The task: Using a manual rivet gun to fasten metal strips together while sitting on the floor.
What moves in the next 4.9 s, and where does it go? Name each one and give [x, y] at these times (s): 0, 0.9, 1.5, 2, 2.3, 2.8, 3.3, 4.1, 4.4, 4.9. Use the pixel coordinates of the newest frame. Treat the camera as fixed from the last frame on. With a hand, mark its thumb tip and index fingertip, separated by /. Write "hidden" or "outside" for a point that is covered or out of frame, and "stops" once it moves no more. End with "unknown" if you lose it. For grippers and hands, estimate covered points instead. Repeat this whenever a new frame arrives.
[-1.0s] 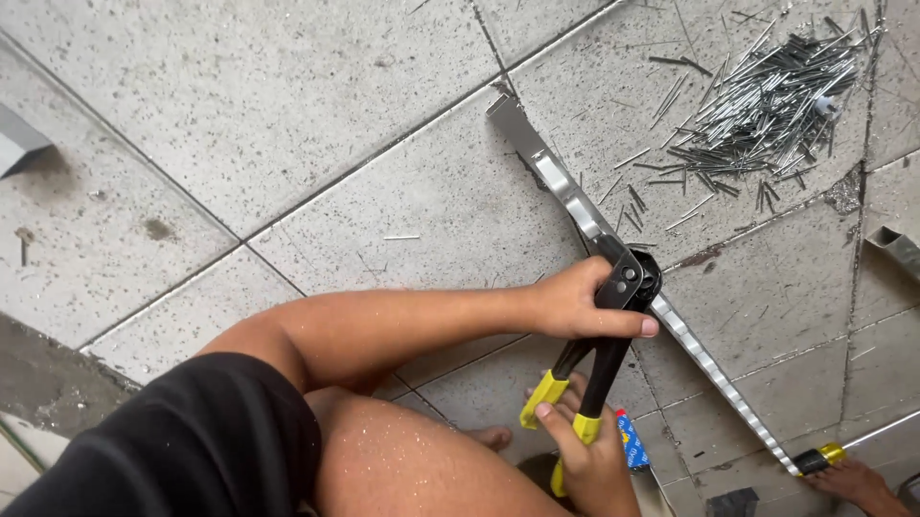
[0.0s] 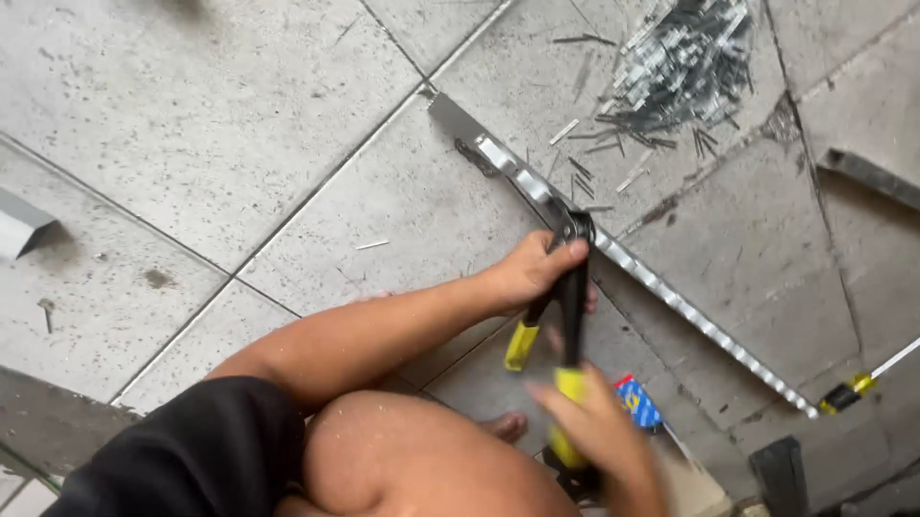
black rivet gun with yellow grips: [563, 304] [576, 304] [616, 348] [578, 407] [546, 400] [537, 408] [530, 413] [552, 340] [528, 290] [541, 286]
long aluminum bar with wavy strip: [632, 267] [674, 275] [632, 271] stops
small silver blind rivet: hidden hidden hidden hidden hidden hidden [631, 371] [554, 239] hidden hidden
left hand: [582, 244]/[570, 273] [599, 234]/[600, 281] [659, 348]/[636, 343] [560, 429]/[563, 403] [519, 419]/[530, 391] [508, 421]/[524, 388] [503, 412]/[519, 399] [584, 366]/[567, 340] [563, 281]/[542, 281] [565, 264]/[549, 274]
right hand: [537, 391]/[550, 353] [531, 371]/[552, 369] [580, 424]/[587, 423] [654, 454]/[654, 443] [642, 437]/[647, 438] [639, 439]/[647, 424] [622, 393]/[640, 365] [566, 400]/[563, 336] [484, 344]/[490, 325] [512, 345]/[517, 336]

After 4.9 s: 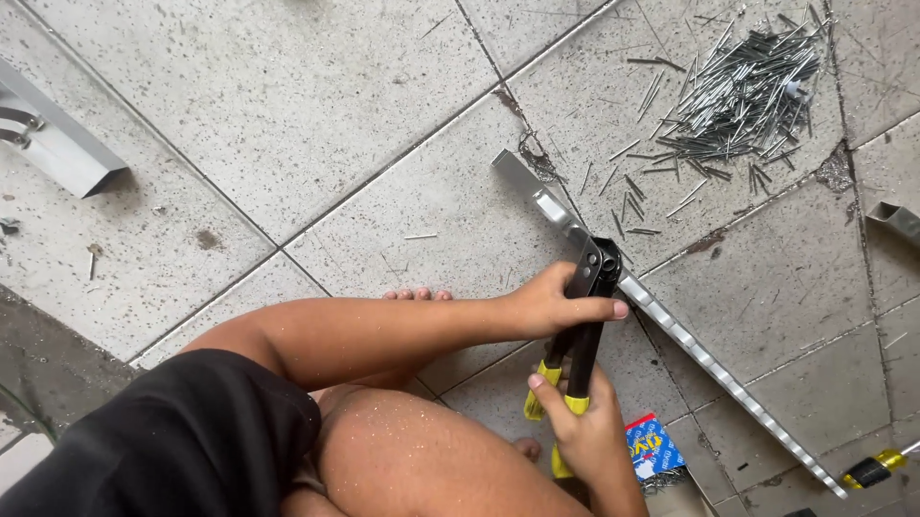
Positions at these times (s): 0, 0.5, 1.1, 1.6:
long aluminum bar with wavy strip: [673, 327] [673, 327] [682, 331] [693, 333]
left hand: [614, 315]/[592, 320] [622, 285]/[613, 310] [605, 274]/[594, 314] [601, 272]/[592, 315]
right hand: [540, 384]/[545, 374] [535, 360]/[550, 372] [521, 361]/[535, 359] [524, 388]/[549, 365]

